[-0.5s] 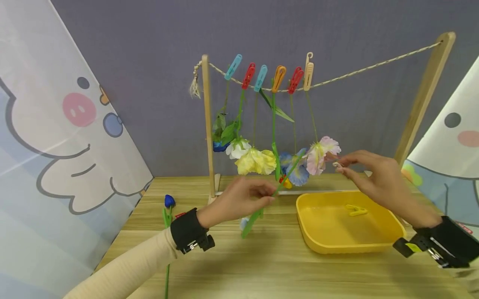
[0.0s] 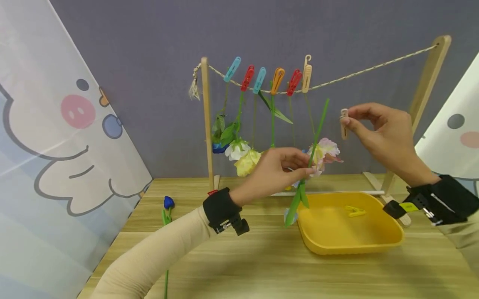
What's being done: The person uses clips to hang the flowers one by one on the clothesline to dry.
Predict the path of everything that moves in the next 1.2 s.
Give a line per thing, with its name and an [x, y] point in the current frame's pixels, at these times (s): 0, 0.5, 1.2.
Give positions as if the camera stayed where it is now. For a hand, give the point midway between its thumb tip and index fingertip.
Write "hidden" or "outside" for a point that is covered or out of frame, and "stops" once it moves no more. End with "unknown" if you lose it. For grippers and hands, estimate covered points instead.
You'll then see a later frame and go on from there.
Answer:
pale blue and white tulip: [305, 174] [321, 154] [325, 142]
pinkish beige clip with hook: [344, 123] [341, 77] [330, 67]
left hand: [314, 171] [328, 147] [334, 132]
right hand: [350, 117] [346, 64] [335, 51]

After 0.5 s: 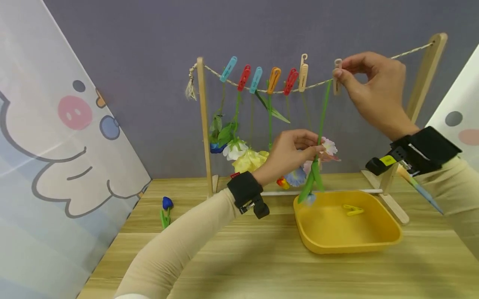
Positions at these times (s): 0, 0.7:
pale blue and white tulip: [318, 153] [322, 141]
pinkish beige clip with hook: [338, 76] [326, 66]
left hand: [325, 146] [331, 131]
right hand: [342, 63] [331, 50]

